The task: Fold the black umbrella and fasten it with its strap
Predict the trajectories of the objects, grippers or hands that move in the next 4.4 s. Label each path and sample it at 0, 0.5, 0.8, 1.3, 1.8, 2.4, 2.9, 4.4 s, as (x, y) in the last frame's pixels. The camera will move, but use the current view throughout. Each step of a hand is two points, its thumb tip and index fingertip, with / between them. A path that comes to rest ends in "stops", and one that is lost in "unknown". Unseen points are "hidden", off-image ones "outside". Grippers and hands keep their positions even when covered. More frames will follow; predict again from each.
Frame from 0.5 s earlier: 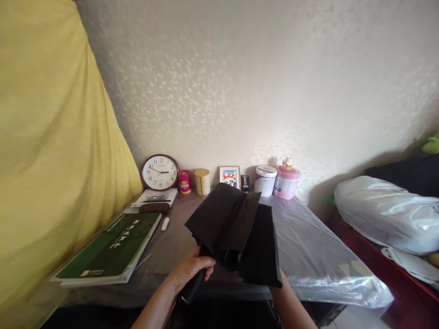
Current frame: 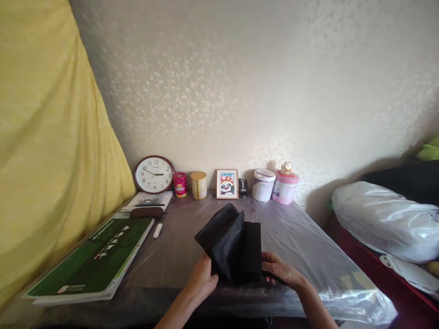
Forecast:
black folding umbrella: (233, 247) (237, 252) (240, 256) stops
right hand: (257, 266)/(256, 272) (271, 243)/(269, 241) (252, 235)/(244, 225) (238, 223)/(234, 223) (227, 232)/(225, 235) (241, 222)/(237, 221) (237, 224)/(232, 225) (246, 226)/(245, 231)

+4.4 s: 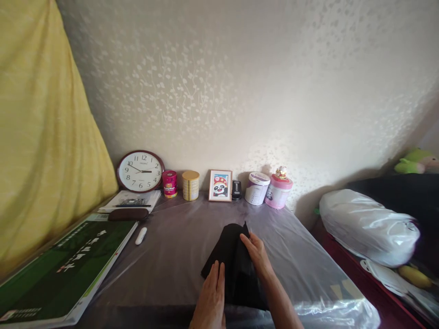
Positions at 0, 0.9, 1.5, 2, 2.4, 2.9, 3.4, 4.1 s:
left hand: (213, 315)/(223, 266) (221, 302)/(231, 271) (207, 297)/(222, 267) (209, 308)/(218, 262) (208, 303)/(217, 262) (210, 311)/(217, 265) (209, 306)/(215, 272) (214, 303)/(222, 264)
right hand: (241, 234)/(239, 239) (219, 245)/(214, 249) (223, 237)/(217, 239) (257, 230)/(252, 231) (260, 250)/(257, 254) (238, 232)/(235, 235) (222, 237)/(222, 235) (219, 254)/(213, 255)

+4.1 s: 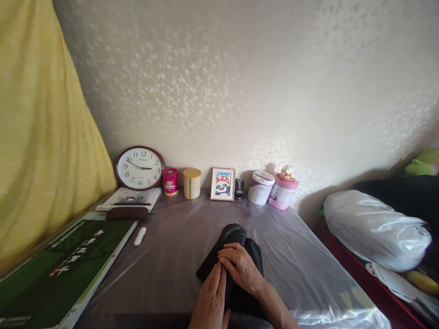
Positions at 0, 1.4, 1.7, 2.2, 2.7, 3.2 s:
left hand: (217, 310)/(225, 269) (214, 307)/(218, 263) (214, 309)/(218, 264) (213, 312)/(218, 266) (215, 318)/(219, 271) (212, 310)/(210, 280)
right hand: (223, 259)/(216, 259) (265, 247)/(261, 252) (258, 245)/(258, 253) (260, 238)/(256, 247) (233, 227)/(233, 224) (221, 241)/(218, 236)

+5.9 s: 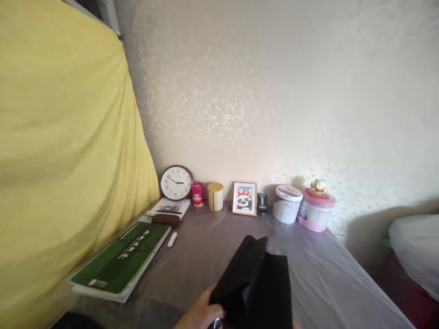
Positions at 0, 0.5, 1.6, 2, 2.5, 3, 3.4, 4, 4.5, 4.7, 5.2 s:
black folding umbrella: (254, 286) (239, 286) (239, 293) (235, 290) (232, 287) (235, 289) (234, 288) (239, 291) (237, 290) (234, 290) (232, 289)
left hand: (224, 312)/(231, 294) (218, 324)/(220, 287) outside/(213, 287) outside/(214, 292) (215, 318)/(224, 289) (217, 314)/(227, 291) (217, 315)/(225, 292) outside/(220, 286) outside/(220, 287) outside/(220, 287) outside/(216, 299)

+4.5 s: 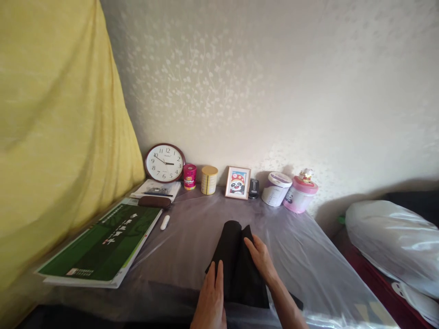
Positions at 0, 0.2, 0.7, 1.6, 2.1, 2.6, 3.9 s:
black folding umbrella: (237, 265) (234, 265) (231, 264) (232, 263) (233, 265) (236, 263) (227, 263)
left hand: (212, 310)/(221, 264) (213, 312)/(220, 263) (212, 305)/(214, 273) (209, 297)/(223, 270) (211, 305)/(219, 262) (211, 299)/(218, 260) (212, 300)/(213, 274)
right hand: (247, 237)/(242, 238) (233, 231)/(231, 231) (220, 235)/(219, 235) (222, 243)/(215, 245) (230, 220)/(226, 223) (260, 244)/(255, 252) (221, 234)/(218, 234)

